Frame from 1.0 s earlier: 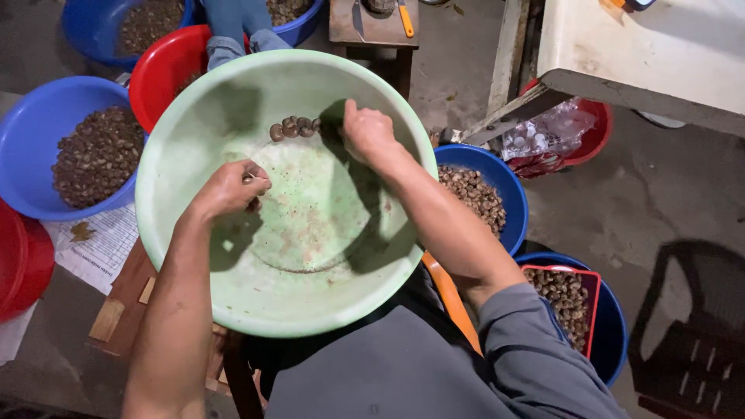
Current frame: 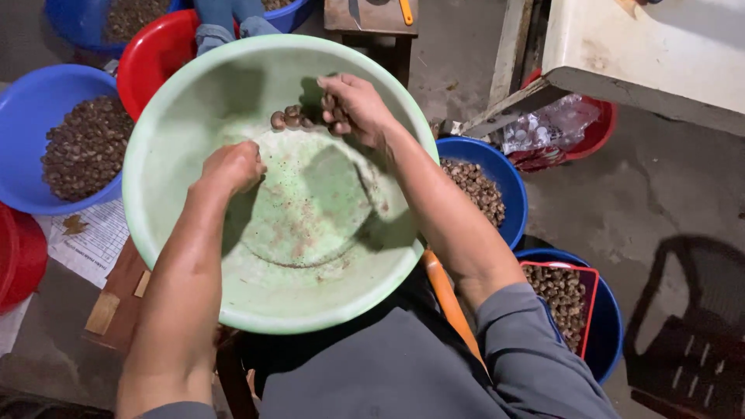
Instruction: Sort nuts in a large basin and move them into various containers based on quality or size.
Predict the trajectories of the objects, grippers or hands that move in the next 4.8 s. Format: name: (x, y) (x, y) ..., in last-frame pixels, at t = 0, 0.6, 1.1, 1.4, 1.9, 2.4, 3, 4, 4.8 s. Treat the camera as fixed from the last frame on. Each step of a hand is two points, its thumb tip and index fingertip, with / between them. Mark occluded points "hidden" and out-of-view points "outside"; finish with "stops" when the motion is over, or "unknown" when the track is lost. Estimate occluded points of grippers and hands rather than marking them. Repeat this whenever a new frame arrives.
handful of brown nuts: (334, 114) (325, 137) (325, 132) (324, 131) (325, 134) (329, 136) (336, 135) (348, 114) (308, 135)
small handful of brown nuts: hidden hidden hidden (259, 141) (257, 132) (261, 139) (264, 140) hidden (254, 72)
left hand: (260, 168)/(252, 168) (278, 142)/(272, 131) (274, 136)/(268, 137) (265, 120)/(269, 126) (260, 101)/(257, 119) (265, 112)/(262, 120) (269, 118)/(269, 116) (305, 128)/(293, 117) (253, 69)/(258, 78)
right hand: (323, 83)/(327, 93) (324, 136)/(334, 124) (335, 144)/(339, 121) (340, 143)/(340, 120) (334, 148)/(344, 136) (334, 156)/(348, 141) (340, 158)/(356, 137) (333, 81)/(333, 93) (285, 111)/(283, 108)

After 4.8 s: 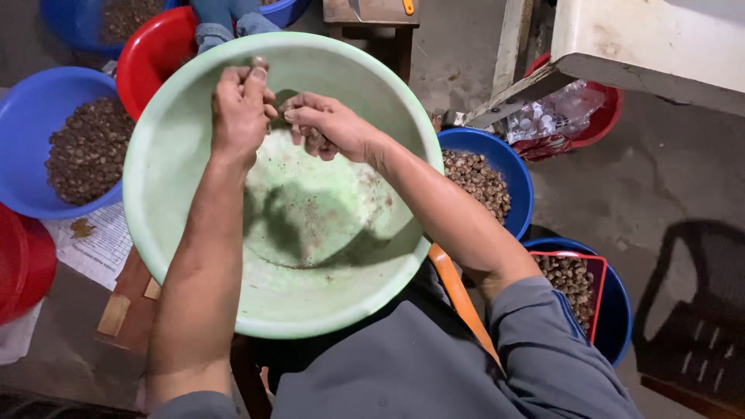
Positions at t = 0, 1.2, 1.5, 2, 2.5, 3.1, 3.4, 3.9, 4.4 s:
handful of brown nuts: (314, 136) (305, 124) (341, 113) (502, 141) hidden hidden hidden hidden hidden
small cluster of brown nuts: (299, 120) (299, 120) (299, 120) (299, 120) (299, 120) (299, 120) (299, 120) (310, 130) (314, 111)
left hand: (255, 69)/(261, 78) (291, 112)/(288, 105) (286, 97)/(278, 83) (262, 157)/(260, 144) (239, 240)/(230, 225) (243, 144)/(258, 133) (252, 101)/(266, 101) (293, 127)/(284, 122) (291, 114)/(294, 106)
right hand: (290, 112)/(287, 109) (296, 77)/(287, 107) (342, 68)/(321, 87) (514, 116)/(498, 125) (473, 103)/(481, 89) (360, 142)/(362, 137) (337, 134)/(337, 125) (314, 134)/(326, 114) (305, 90)/(304, 108)

